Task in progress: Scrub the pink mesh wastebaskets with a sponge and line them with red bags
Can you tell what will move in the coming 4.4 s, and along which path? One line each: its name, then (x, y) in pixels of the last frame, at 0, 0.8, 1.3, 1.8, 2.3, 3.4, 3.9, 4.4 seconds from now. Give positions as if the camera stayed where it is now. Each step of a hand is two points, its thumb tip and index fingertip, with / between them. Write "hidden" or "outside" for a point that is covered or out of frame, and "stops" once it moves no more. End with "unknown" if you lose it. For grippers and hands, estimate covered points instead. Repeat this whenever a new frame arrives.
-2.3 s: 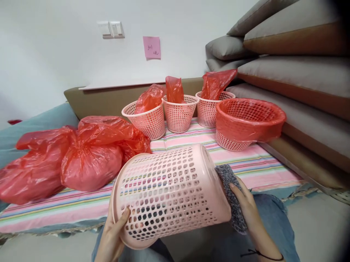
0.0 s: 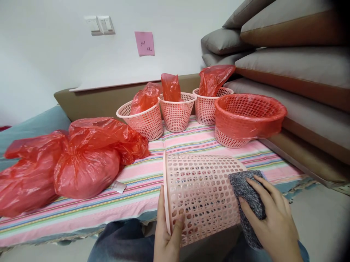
pink mesh wastebasket: (203, 196) (204, 199) (204, 198) (203, 198) (203, 200) (203, 201) (199, 198) (195, 195)
gray scrubbing sponge: (249, 205) (250, 208) (244, 207) (229, 191) (238, 194) (238, 190) (237, 188) (230, 182)
left hand: (180, 208)/(158, 192) (182, 213)/(163, 194) (184, 214)/(167, 194) (191, 217)/(170, 201) (192, 222)/(171, 206) (190, 217)/(162, 207) unknown
right hand: (243, 196)/(246, 180) (244, 198)/(247, 182) (235, 198)/(238, 182) (224, 182)/(225, 167) (234, 181)/(235, 168) (234, 181)/(236, 167) (234, 179)/(237, 166) (226, 175)/(228, 161)

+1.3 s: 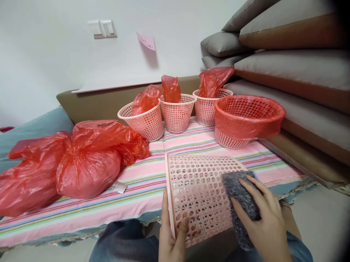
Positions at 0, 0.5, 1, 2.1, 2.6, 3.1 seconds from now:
pink mesh wastebasket: (204, 197) (203, 197) (203, 199) (203, 200) (199, 197) (195, 195)
gray scrubbing sponge: (243, 206) (228, 190) (238, 193) (237, 190) (236, 187) (229, 181)
left hand: (184, 212)/(167, 193) (191, 215)/(170, 201) (192, 220)/(171, 205) (190, 216)/(162, 207) unknown
right hand: (234, 197)/(237, 181) (224, 181)/(225, 167) (233, 180)/(234, 167) (233, 180)/(235, 167) (233, 179)/(236, 165) (225, 175)/(227, 161)

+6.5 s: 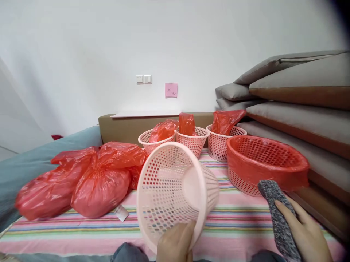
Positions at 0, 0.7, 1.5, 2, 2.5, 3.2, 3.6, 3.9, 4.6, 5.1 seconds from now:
pink mesh wastebasket: (177, 193) (181, 205) (195, 240) (201, 227) (195, 216) (195, 215) (195, 219) (195, 225) (190, 220) (192, 219)
gray scrubbing sponge: (280, 217) (233, 226) outside (239, 211) (213, 206) (207, 225) (209, 223) (248, 229) (210, 212) (236, 214)
left hand: (190, 236)/(200, 222) (217, 257)/(223, 243) (155, 233)/(151, 209) (175, 243)/(182, 221) (181, 249)/(187, 227) (182, 255)/(186, 230) (189, 253)/(196, 231) (183, 260)/(193, 239) (183, 259)/(189, 236) (178, 261)/(183, 241)
right hand: (274, 200)/(272, 195) (227, 208)/(231, 199) (258, 246)/(260, 232) (230, 201)/(229, 185) (202, 208)/(206, 193) (188, 231)/(190, 214) (198, 228)/(199, 205) (225, 215)/(233, 196) (199, 225)/(194, 210) (239, 198)/(232, 192)

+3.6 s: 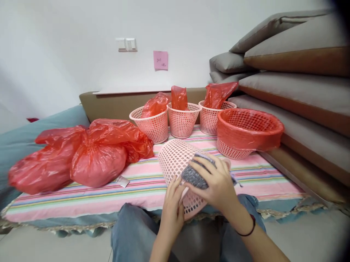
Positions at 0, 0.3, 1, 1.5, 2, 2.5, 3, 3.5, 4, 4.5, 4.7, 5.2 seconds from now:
pink mesh wastebasket: (186, 175) (186, 179) (182, 176) (184, 177) (182, 173) (183, 174) (181, 178) (186, 185) (179, 176) (179, 178) (176, 179) (176, 178)
gray scrubbing sponge: (198, 173) (228, 168) (199, 165) (219, 167) (200, 164) (207, 157) (213, 184) (192, 161) (203, 157) (210, 177) (211, 175) (210, 171)
left hand: (182, 198)/(187, 182) (177, 203)/(185, 187) (177, 202)/(181, 187) (173, 205)/(176, 191) (172, 202)/(174, 188) (174, 200)/(174, 185) (169, 209)/(164, 197) (181, 197)/(174, 177) (166, 191)/(167, 173) (163, 199)/(163, 180) (159, 202)/(158, 180) (159, 204)/(159, 184)
right hand: (188, 178)/(190, 162) (211, 162)/(218, 148) (190, 175)/(185, 166) (222, 156)/(218, 153) (184, 175)/(181, 170) (215, 152)/(208, 148) (229, 168)/(220, 174) (195, 165)/(194, 166) (210, 150)/(205, 151) (225, 162)/(215, 161) (219, 168)/(217, 159) (206, 173)/(213, 166)

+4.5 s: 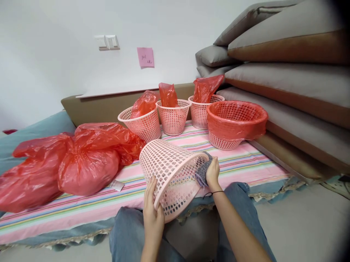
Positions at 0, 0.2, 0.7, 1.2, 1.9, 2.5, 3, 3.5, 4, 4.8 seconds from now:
pink mesh wastebasket: (172, 176) (170, 177) (169, 177) (169, 176) (184, 177) (182, 170) (189, 178) (192, 174) (200, 178) (200, 181)
gray scrubbing sponge: (203, 171) (204, 169) (203, 166) (203, 171) (206, 156) (215, 162) (239, 174) (206, 195) (195, 194) (193, 197)
left hand: (158, 199)/(156, 180) (154, 203)/(151, 181) (154, 204)/(152, 184) (153, 206)/(150, 189) (151, 189)/(138, 175) (160, 185)/(165, 171) (157, 174)/(158, 164) (159, 177)/(157, 170) (171, 192)/(170, 179) (166, 189)/(167, 174)
right hand: (216, 156)/(207, 155) (210, 161)/(208, 154) (199, 168)/(206, 160) (200, 172)/(205, 167) (206, 161)/(204, 150) (212, 166)/(217, 157) (231, 178)/(240, 168) (211, 210)/(202, 182) (192, 210)/(189, 197) (197, 220)/(191, 202)

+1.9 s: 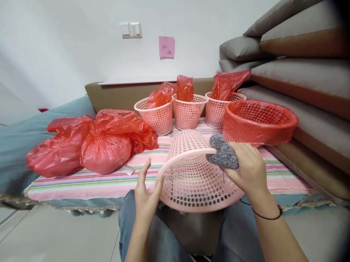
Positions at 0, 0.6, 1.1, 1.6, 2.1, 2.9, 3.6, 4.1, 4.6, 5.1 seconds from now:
pink mesh wastebasket: (196, 170) (194, 164) (201, 172) (204, 169) (212, 174) (211, 177) (204, 143) (200, 144) stops
gray scrubbing sponge: (223, 153) (228, 161) (253, 177) (216, 191) (202, 189) (200, 192) (186, 154) (183, 152) (200, 145) (188, 163)
left hand: (162, 176)/(151, 161) (170, 174)/(176, 162) (169, 163)/(171, 154) (171, 167)/(169, 160) (181, 182)/(182, 170) (176, 178)/(179, 165) (179, 142)/(180, 137) (178, 146)/(178, 141) (178, 148)/(179, 139) (173, 148)/(175, 142)
right hand: (221, 158)/(221, 147) (224, 165)/(231, 156) (244, 180)/(256, 171) (219, 206)/(212, 178) (198, 203)/(196, 190) (201, 213)/(197, 196) (193, 164)/(186, 156) (181, 160)/(178, 152) (199, 140)/(198, 136) (188, 160)/(184, 159)

